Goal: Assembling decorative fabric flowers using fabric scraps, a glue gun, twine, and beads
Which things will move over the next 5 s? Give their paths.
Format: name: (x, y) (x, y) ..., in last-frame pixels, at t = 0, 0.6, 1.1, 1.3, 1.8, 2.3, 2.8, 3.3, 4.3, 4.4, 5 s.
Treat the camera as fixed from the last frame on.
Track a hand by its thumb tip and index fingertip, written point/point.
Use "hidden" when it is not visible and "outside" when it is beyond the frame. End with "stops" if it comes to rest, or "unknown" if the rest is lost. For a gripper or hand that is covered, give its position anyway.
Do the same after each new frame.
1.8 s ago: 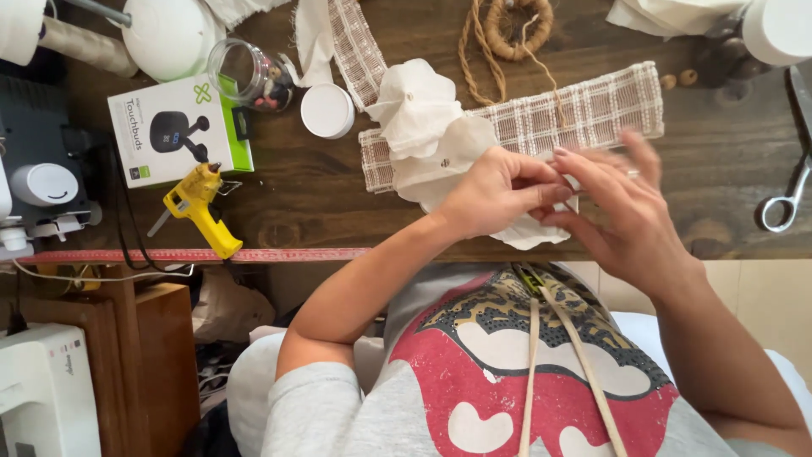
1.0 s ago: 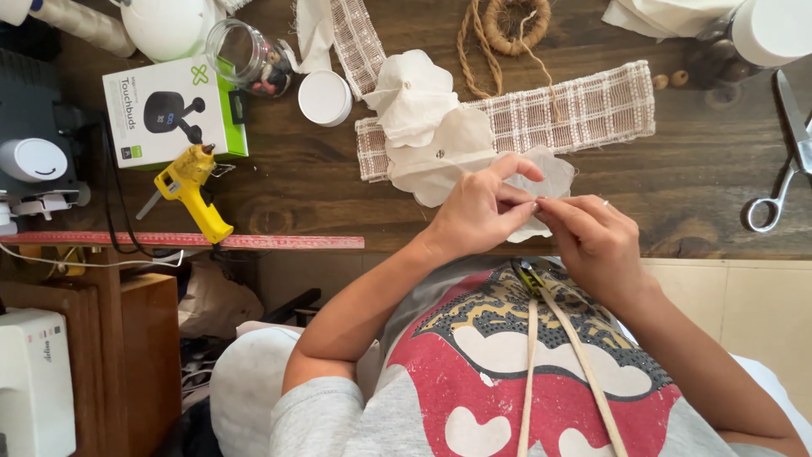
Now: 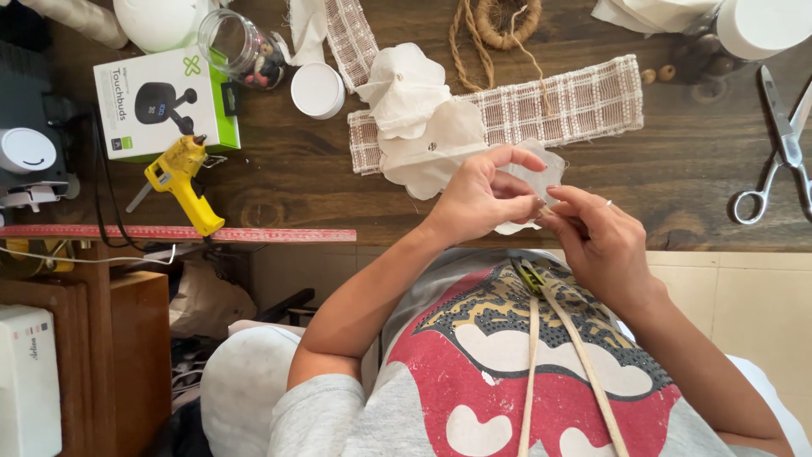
left hand: (539, 204)/(542, 169) (536, 211)/(540, 192) (531, 196)/(545, 181) (527, 198)/(525, 164) (490, 176)/(481, 144) (502, 181)/(497, 165) (509, 193)/(508, 184) (489, 200)/(518, 181) (517, 186)/(514, 185) (516, 185)/(512, 186) (517, 196)/(510, 196)
right hand: (545, 214)/(552, 192) (547, 206)/(542, 203) (530, 214)/(555, 171) (535, 203)/(530, 192) (536, 196)/(531, 195) (532, 199)/(528, 195) (532, 198)/(529, 194) (532, 197)/(527, 194) (531, 192)/(528, 196) (532, 195)/(526, 200) (546, 200)/(540, 204)

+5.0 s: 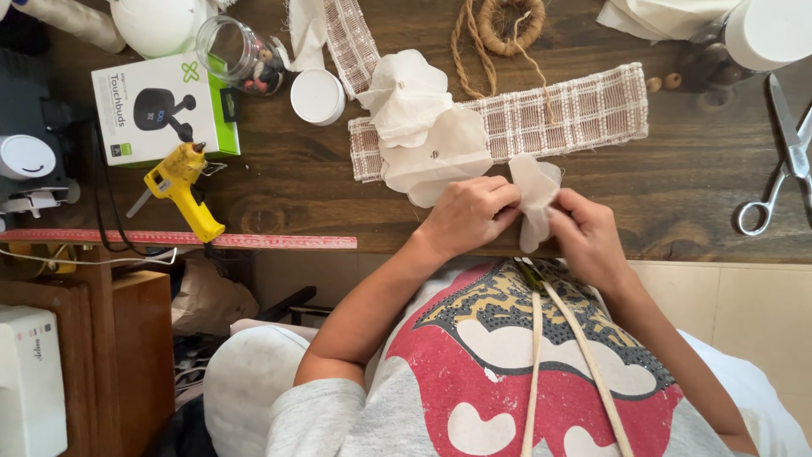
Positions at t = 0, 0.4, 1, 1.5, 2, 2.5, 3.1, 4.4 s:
white scalloped fabric flower: (534, 199) (537, 200) (518, 187) (504, 180) (486, 181) (469, 201) (452, 200) (391, 189)
small dark bead: hidden hidden hidden hidden (512, 206) (502, 208) (493, 199) (448, 196)
left hand: (518, 206)/(511, 206) (512, 209)/(503, 210) (490, 211)/(469, 224) (488, 213)/(508, 183) (494, 204)/(504, 206) (491, 229)/(485, 218) (454, 220)/(453, 227) (446, 213)/(430, 219)
right hand: (547, 211)/(541, 215) (546, 207)/(547, 209) (541, 188)/(546, 193) (527, 192)/(534, 194) (511, 224)/(506, 234) (519, 187)/(525, 192) (523, 167)/(527, 164) (456, 198)/(452, 196)

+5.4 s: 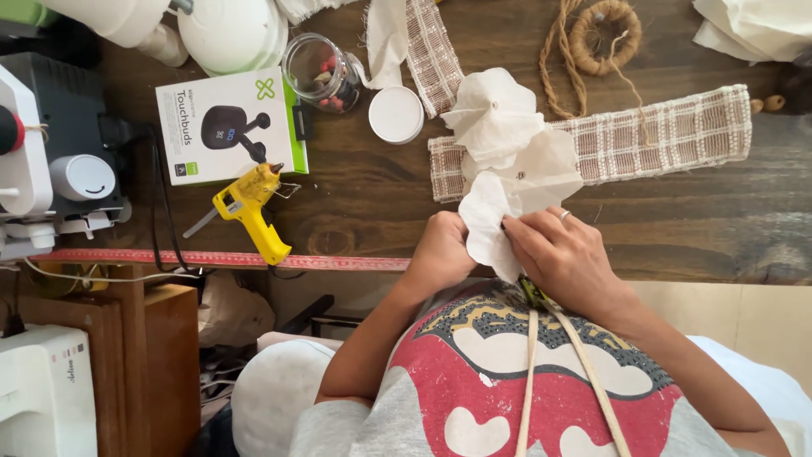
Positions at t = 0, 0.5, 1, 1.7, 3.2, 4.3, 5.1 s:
white scalloped fabric flower: (492, 225) (481, 233) (477, 241) (485, 253) (489, 246) (486, 219) (505, 238)
small dark bead: (511, 229) (486, 230) (478, 240) hidden (491, 243) (482, 223) hidden
left hand: (500, 240)/(492, 243) (486, 240)/(480, 235) (475, 247)/(472, 238) (494, 252)/(487, 246) (481, 262)/(484, 256) (485, 232)/(471, 230) (490, 251)/(500, 253)
right hand: (517, 229)/(506, 224) (521, 231)/(522, 205) (491, 238)/(495, 202) (493, 251)/(493, 244) (517, 260)/(498, 206) (455, 281)/(515, 174) (504, 258)/(516, 228)

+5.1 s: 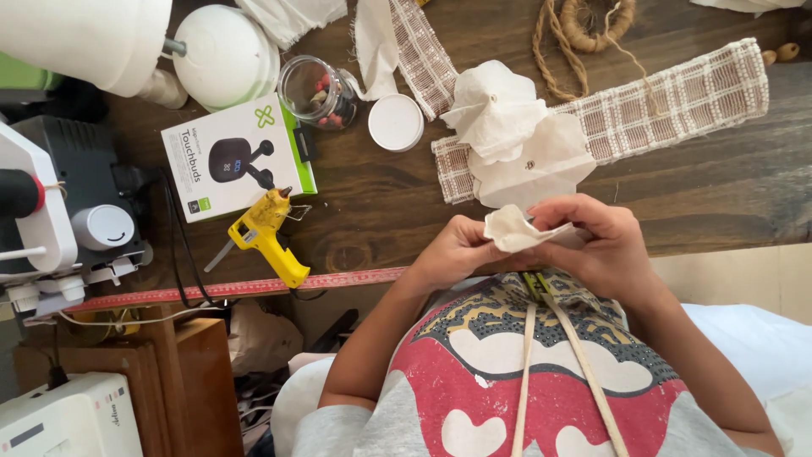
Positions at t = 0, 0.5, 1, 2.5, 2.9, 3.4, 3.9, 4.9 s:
white scalloped fabric flower: (525, 231) (525, 261) (527, 259) (523, 242) (517, 236) (503, 239) (490, 244) (491, 225)
left hand: (511, 246)/(522, 247) (517, 262)/(524, 251) (514, 260)/(519, 248) (502, 242)/(513, 228) (487, 237)/(503, 219) (492, 247)/(485, 229) (495, 252)/(496, 239) (499, 250)/(500, 231)
right hand: (527, 251)/(535, 220) (542, 297)/(566, 200) (552, 275)/(547, 275) (516, 262)/(527, 228) (504, 250)/(513, 231) (503, 260)/(506, 225) (502, 264)/(512, 206) (537, 225)/(518, 227)

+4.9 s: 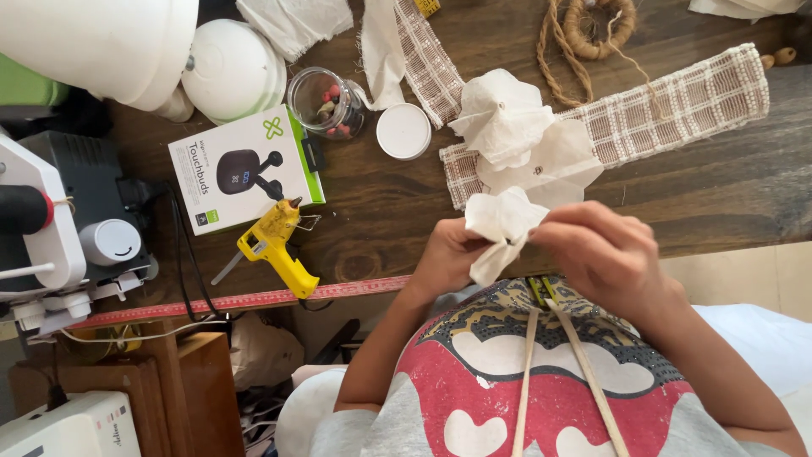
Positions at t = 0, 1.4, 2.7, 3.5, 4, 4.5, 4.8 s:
white scalloped fabric flower: (502, 231) (566, 206) (547, 182) stops
short piece of jute twine: hidden hidden (562, 254) (475, 211) (488, 202) (641, 220) (699, 194)
left hand: (510, 255)/(511, 236) (551, 175)/(560, 151) (559, 247)/(555, 252) (443, 211)/(447, 222) (468, 235)/(476, 233) (630, 218)/(637, 226) (664, 209)/(656, 215)
right hand: (552, 228)/(534, 231) (568, 212)/(600, 195) (569, 261)/(574, 253) (671, 196)/(668, 189) (674, 25)/(678, 17) (660, 219)/(653, 219) outside

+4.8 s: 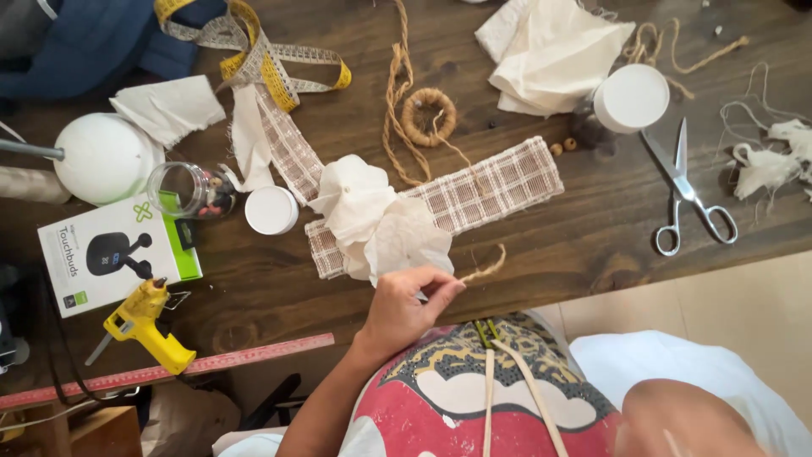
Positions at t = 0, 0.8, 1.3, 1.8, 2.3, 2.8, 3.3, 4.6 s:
short piece of jute twine: (486, 268) (459, 286) (396, 284) (239, 276) (224, 267) (205, 257) (181, 244) (227, 231)
clear jar of beads: (192, 192) (192, 192) (192, 192) (192, 192) (212, 263) (201, 298) (227, 296) (232, 289)
left hand: (461, 282)/(457, 286) (447, 308)/(451, 298) (393, 304)/(398, 303) (252, 296)/(254, 277) (158, 247)/(216, 236) (145, 295)/(202, 250) (164, 314)/(209, 258) (181, 281)/(234, 246)
right hand: (582, 377)/(569, 326) (682, 376)/(685, 375) (560, 379)/(555, 361) (215, 208)/(196, 160) (214, 286)/(217, 291) (209, 302)/(184, 275) (244, 297)/(229, 284) (233, 316)/(198, 312)

